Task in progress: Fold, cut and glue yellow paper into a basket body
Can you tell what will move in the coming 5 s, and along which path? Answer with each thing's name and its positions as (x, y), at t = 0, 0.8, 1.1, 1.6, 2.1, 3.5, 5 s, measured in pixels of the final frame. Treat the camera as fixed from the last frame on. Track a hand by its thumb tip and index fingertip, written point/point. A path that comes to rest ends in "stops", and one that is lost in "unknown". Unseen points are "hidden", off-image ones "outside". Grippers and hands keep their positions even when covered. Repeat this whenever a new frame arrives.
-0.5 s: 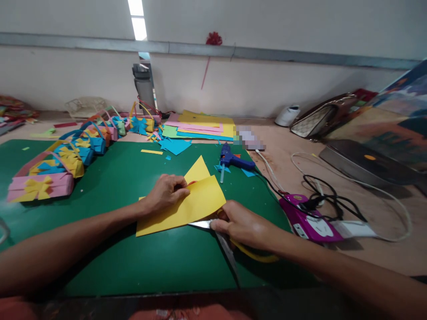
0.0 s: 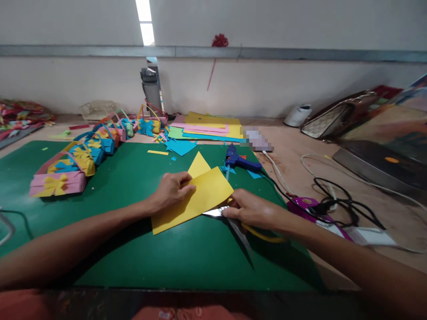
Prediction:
scissors with red and yellow handles: (224, 212) (221, 216) (220, 217) (222, 217) (222, 217) (222, 219) (214, 219)
large folded yellow paper sheet: (199, 165) (201, 168) (201, 168) (202, 169) (202, 168) (203, 171) (205, 184)
rectangular yellow paper strip: (193, 199) (193, 200) (193, 200) (194, 201) (195, 201) (195, 201) (174, 195)
left hand: (191, 184)/(188, 188) (180, 190)/(182, 187) (180, 191)/(182, 188) (181, 207)/(189, 186) (175, 235)/(189, 196) (174, 236)/(188, 198) (176, 234)/(186, 192)
right hand: (223, 213)/(218, 215) (221, 217)/(230, 218) (220, 218)/(226, 220) (223, 218)/(231, 219) (221, 218)/(233, 219) (220, 222)/(205, 217) (216, 223)/(215, 220)

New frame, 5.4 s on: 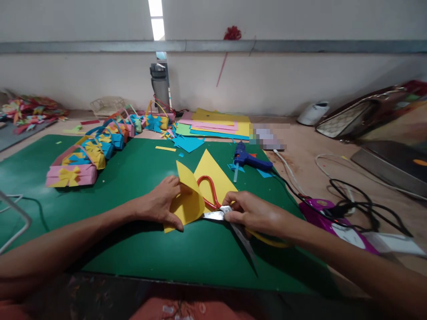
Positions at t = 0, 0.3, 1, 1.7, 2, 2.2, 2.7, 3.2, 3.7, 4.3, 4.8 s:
scissors with red and yellow handles: (225, 212) (226, 211) (226, 215) (225, 217) (226, 217) (224, 218) (223, 219) (220, 221) (216, 221) (219, 220) (221, 218)
large folded yellow paper sheet: (212, 178) (202, 160) (203, 161) (204, 163) (225, 186) (214, 181) (214, 180) (214, 181) (213, 182) (210, 179) (210, 178)
rectangular yellow paper strip: (189, 197) (201, 192) (199, 195) (198, 196) (195, 197) (189, 199) (180, 192) (173, 195) (170, 194) (173, 194) (175, 194)
left hand: (187, 231)/(192, 195) (183, 233)/(191, 198) (174, 232)/(188, 199) (176, 231)/(188, 196) (176, 233)/(189, 195) (176, 233)/(188, 196) (176, 229)/(186, 200) (174, 225)/(176, 206) (174, 225)/(172, 208) (179, 224)/(175, 211) (173, 217)/(182, 205)
right hand: (225, 216)/(225, 213) (225, 215)/(219, 211) (224, 218)/(225, 214) (222, 220)/(225, 217) (224, 221)/(224, 217) (225, 221)/(224, 217) (223, 223)/(222, 219) (218, 224)/(220, 221) (218, 226)/(219, 222) (218, 225)/(220, 220) (220, 223)/(221, 219)

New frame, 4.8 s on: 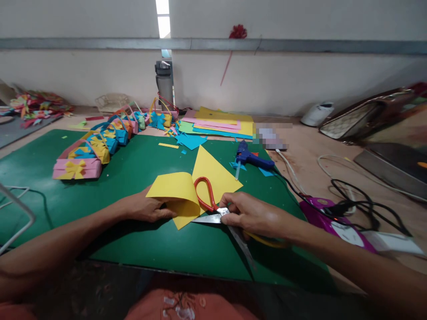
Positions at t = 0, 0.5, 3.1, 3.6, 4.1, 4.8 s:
scissors with red and yellow handles: (222, 214) (223, 217) (218, 223) (215, 224) (216, 229) (249, 210)
large folded yellow paper sheet: (212, 175) (213, 176) hidden hidden (216, 184) (216, 184)
rectangular yellow paper strip: (177, 190) (179, 191) hidden hidden hidden (182, 178)
left hand: (175, 212)/(183, 201) (184, 207)/(189, 201) unknown
right hand: (221, 219)/(221, 215) (224, 221)/(223, 218) (218, 228)/(217, 222) (216, 230)/(213, 224) (217, 235)/(214, 228) (244, 214)/(247, 210)

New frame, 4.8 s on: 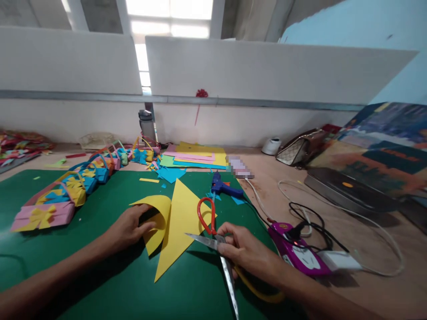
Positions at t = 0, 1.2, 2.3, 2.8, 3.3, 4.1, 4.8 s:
scissors with red and yellow handles: (219, 242) (206, 200) (167, 160) (178, 160) (184, 163) stops
large folded yellow paper sheet: (181, 222) (181, 222) (181, 222) (181, 222) (181, 222) (187, 217) (188, 215)
rectangular yellow paper strip: (157, 213) (137, 197) (132, 196) stops
left hand: (158, 221)/(158, 213) (129, 179)/(138, 180) (167, 171)/(166, 181) (179, 167)/(181, 169) (176, 181)/(177, 183) (193, 189)/(194, 183) (193, 194)/(196, 187)
right hand: (214, 246)/(217, 242) (207, 215)/(201, 192) (171, 172)/(173, 160) (178, 181)/(184, 163) (186, 169)/(188, 165) (185, 167)/(186, 163) unknown

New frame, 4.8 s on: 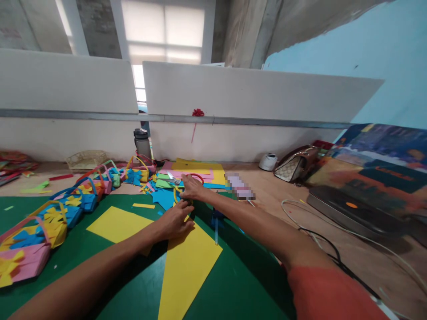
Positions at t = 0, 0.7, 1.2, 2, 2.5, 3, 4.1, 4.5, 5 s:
large folded yellow paper sheet: (188, 258) (186, 264) (188, 264) (184, 266) (192, 263) (196, 269) (186, 294) (187, 298) outside
left hand: (191, 222)/(194, 212) (189, 217)/(191, 209) (177, 274)/(176, 282) (178, 308)/outside (164, 274)/(168, 282) (195, 303)/(185, 303) (196, 295)/(192, 306) (199, 300)/(192, 311) (201, 285)/(193, 303)

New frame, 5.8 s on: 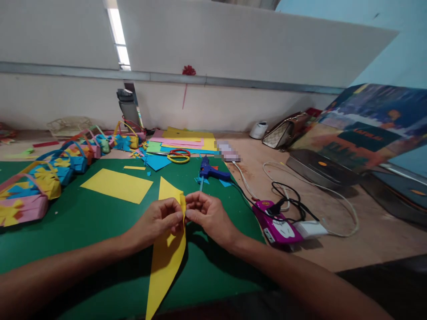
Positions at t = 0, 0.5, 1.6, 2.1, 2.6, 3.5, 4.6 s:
large folded yellow paper sheet: (167, 244) (166, 244) (170, 237) (169, 216) (157, 245) (175, 241) (180, 221)
left hand: (189, 213)/(180, 220) (190, 211)/(181, 220) (186, 218)/(179, 232) (113, 204)/(110, 211) unknown
right hand: (183, 212)/(184, 203) (182, 211)/(184, 204) (181, 211)/(187, 208) (219, 197)/(217, 181) (208, 224)/(201, 231) (214, 227)/(208, 221) (219, 223)/(219, 227)

